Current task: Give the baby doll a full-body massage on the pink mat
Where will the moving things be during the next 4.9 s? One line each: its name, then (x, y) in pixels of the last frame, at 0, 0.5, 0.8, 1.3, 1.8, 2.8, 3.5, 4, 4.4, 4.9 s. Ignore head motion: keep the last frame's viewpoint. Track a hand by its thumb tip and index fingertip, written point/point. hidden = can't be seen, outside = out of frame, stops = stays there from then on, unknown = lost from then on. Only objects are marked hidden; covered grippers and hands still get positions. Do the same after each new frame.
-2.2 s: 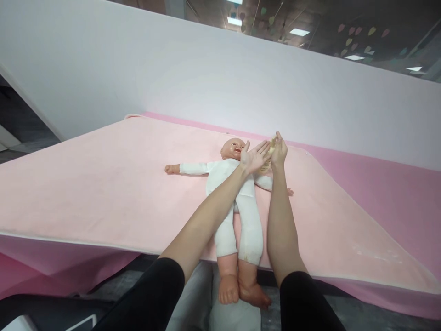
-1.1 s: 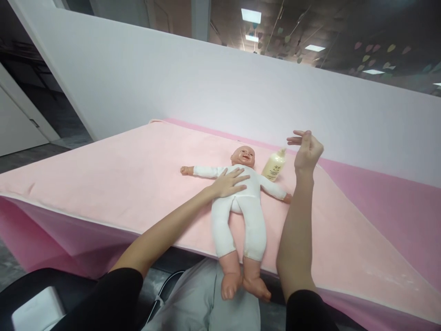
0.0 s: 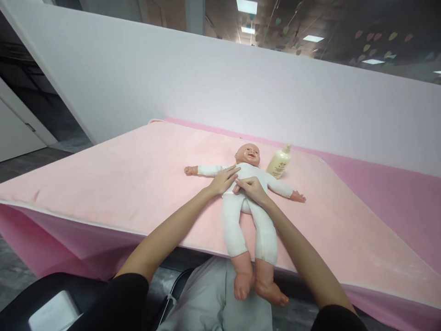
left hand: (237, 176)/(241, 168) (237, 175)/(241, 168) (237, 175)/(240, 168) (237, 175)/(240, 169) (256, 192)/(263, 191) (236, 173)/(242, 167) (252, 193)/(263, 197) (246, 178)/(247, 169) (235, 171)/(239, 166) (235, 178)/(246, 173)
right hand: (235, 179)/(235, 191) (235, 183)/(235, 191) (237, 187)/(233, 191) (245, 176)/(250, 167) (263, 173)/(259, 170) (241, 181)/(237, 176) (259, 173)/(254, 169) (256, 179)/(253, 179) (240, 186)/(235, 180) (252, 173)/(250, 168)

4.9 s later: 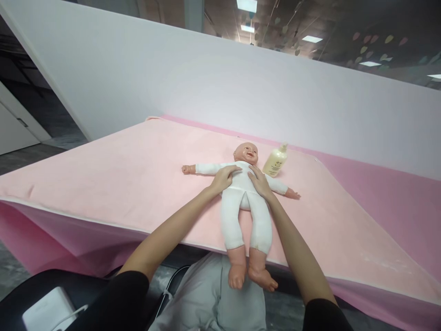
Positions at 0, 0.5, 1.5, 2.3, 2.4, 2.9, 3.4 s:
left hand: (231, 176)/(242, 171) (250, 186)/(257, 183) (232, 174)/(241, 168) (243, 183)/(247, 171) (241, 180)/(245, 169) (238, 172)/(233, 162) (216, 167)/(214, 169)
right hand: (248, 172)/(247, 166) (262, 169)/(255, 172) (251, 173)/(249, 169) (248, 188)/(243, 189) (247, 187)/(241, 187) (246, 174)/(250, 167) (262, 174)/(267, 180)

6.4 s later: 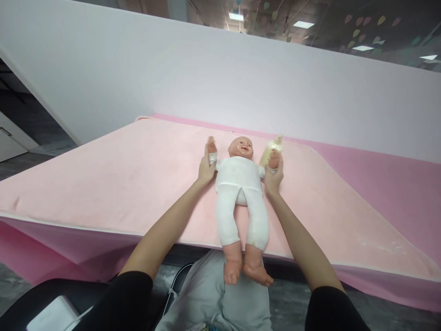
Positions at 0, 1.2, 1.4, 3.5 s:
left hand: (218, 163)/(215, 146) (217, 164)/(218, 147) (220, 166)/(229, 155) unknown
right hand: (268, 169)/(276, 155) (270, 170)/(281, 156) (259, 175)/(252, 160) (277, 168)/(287, 161)

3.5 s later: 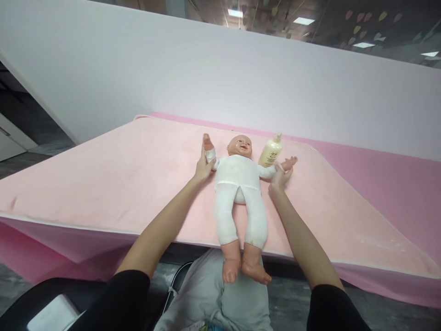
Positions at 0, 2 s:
right hand: (276, 167)/(286, 160) (286, 168)/(294, 166)

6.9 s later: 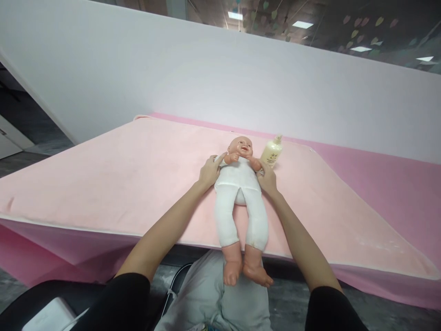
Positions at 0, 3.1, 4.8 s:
left hand: (219, 165)/(223, 152) (210, 157)/(207, 153) (192, 153)/(185, 158)
right hand: (261, 171)/(263, 158) (277, 167)/(285, 161) unknown

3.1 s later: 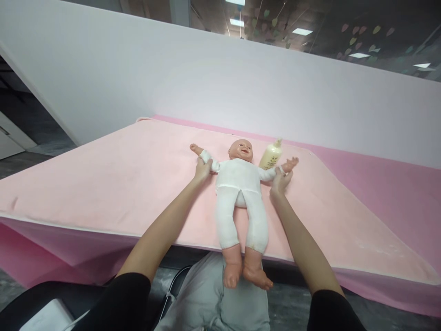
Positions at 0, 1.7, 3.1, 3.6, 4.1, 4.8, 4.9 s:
left hand: (211, 160)/(208, 155) (193, 155)/(187, 160) (195, 156)/(188, 157) (194, 156)/(187, 156) (181, 158)/(177, 150) (221, 165)/(219, 173) (216, 162)/(216, 166)

